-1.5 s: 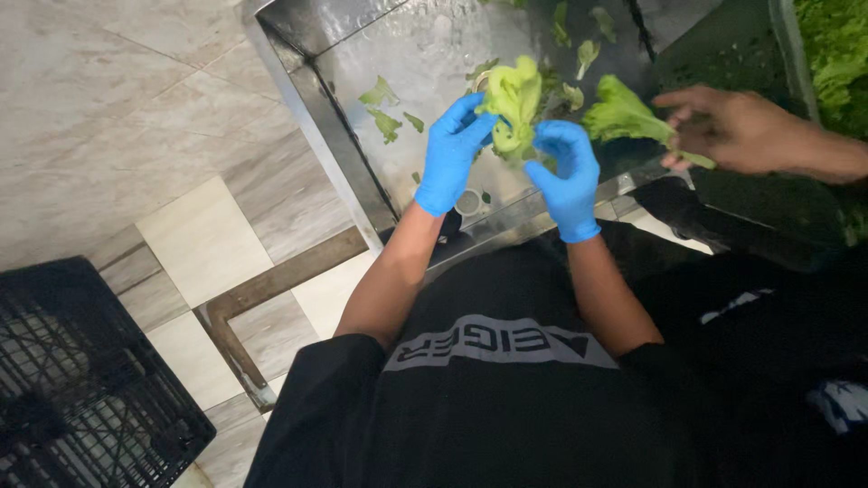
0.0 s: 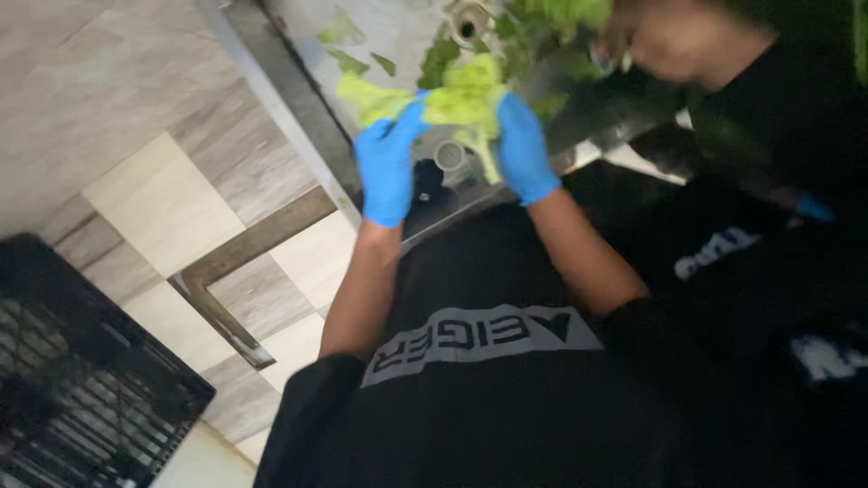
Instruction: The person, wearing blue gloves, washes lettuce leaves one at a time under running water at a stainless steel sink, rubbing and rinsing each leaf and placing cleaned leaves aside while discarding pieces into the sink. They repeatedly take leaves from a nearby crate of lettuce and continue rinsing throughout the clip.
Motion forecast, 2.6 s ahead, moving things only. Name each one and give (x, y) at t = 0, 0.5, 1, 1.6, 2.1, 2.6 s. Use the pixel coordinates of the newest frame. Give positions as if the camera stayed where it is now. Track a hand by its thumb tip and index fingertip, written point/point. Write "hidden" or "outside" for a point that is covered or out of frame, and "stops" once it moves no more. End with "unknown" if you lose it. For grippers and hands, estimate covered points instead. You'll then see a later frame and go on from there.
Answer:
lettuce stalk with pale inner leaves: (471, 106) (521, 101) (518, 115) (506, 119) (503, 112) (517, 76)
small pale green lettuce leaf: (373, 99) outside outside outside outside hidden
left hand: (416, 110)/(424, 123) outside outside outside outside outside
right hand: (500, 102)/(481, 100) (546, 100)/(526, 104) (534, 110)/(523, 108) (520, 112)/(512, 111) (517, 102)/(509, 101) (536, 72)/(528, 64)

